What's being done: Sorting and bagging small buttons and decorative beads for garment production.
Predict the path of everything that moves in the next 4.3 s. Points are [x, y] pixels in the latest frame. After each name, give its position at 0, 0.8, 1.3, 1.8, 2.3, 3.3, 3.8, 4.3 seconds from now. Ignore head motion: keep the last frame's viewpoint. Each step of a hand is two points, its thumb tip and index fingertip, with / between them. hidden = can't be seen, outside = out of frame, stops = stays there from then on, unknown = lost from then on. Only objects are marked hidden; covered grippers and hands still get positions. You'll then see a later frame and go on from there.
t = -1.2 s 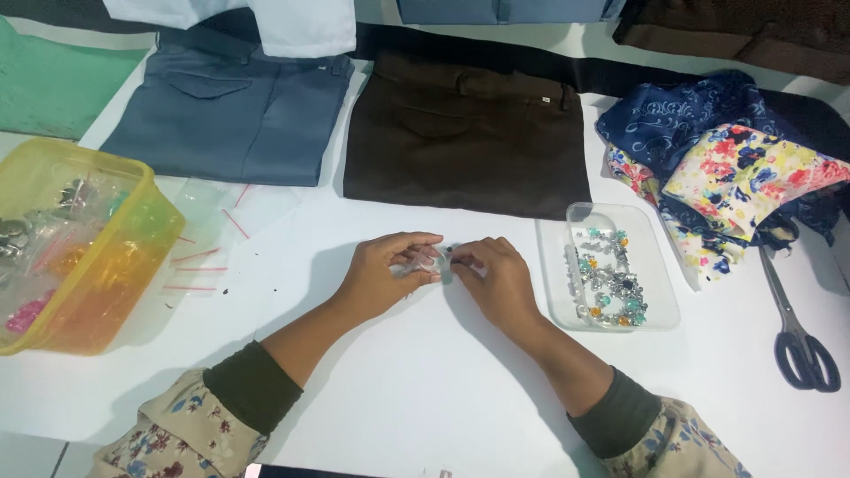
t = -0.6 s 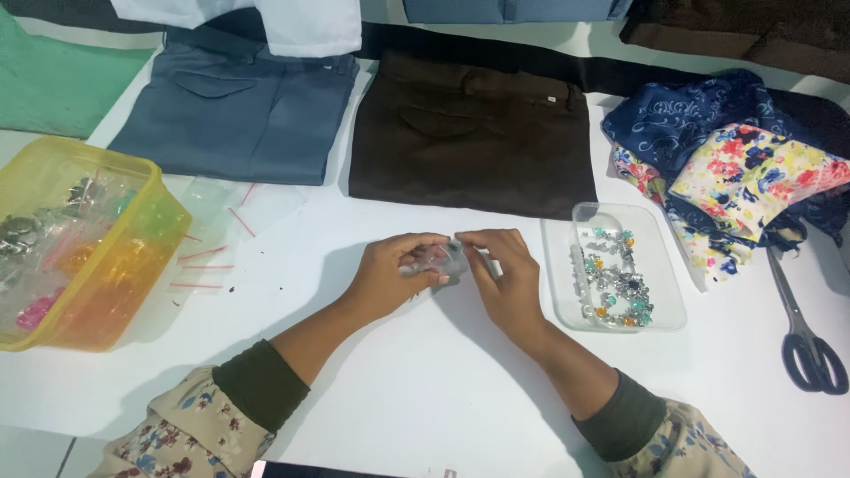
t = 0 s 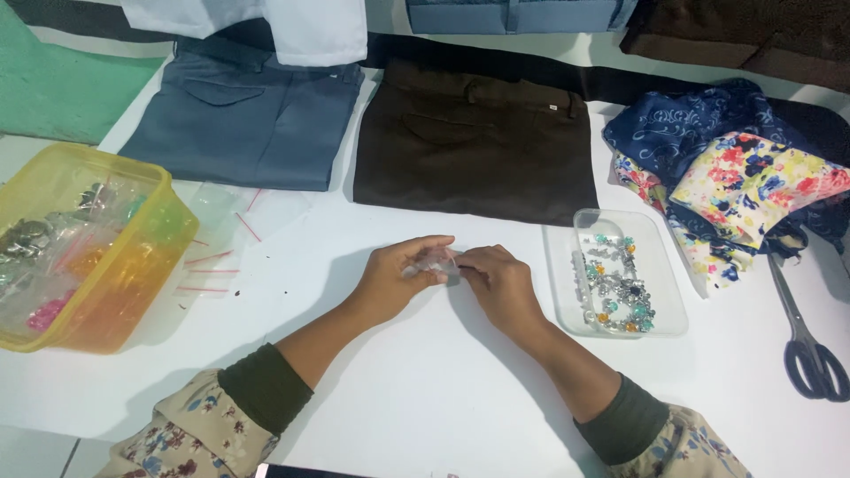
small clear zip bag of beads: [440, 264] [448, 262] [444, 274] [446, 276] [353, 288] outside outside [273, 259]
left hand: [447, 280]/[451, 241] [449, 268]/[455, 249] [447, 278]/[445, 259] [444, 291]/[443, 280] [357, 295]/[362, 288] outside outside [254, 256]/[251, 249]
right hand: [466, 270]/[454, 261] [462, 262]/[457, 243] [454, 256]/[456, 248] [451, 258]/[458, 233] [359, 268]/[359, 258] [18, 256]/outside [46, 317]/[40, 306] [289, 258]/[279, 257]

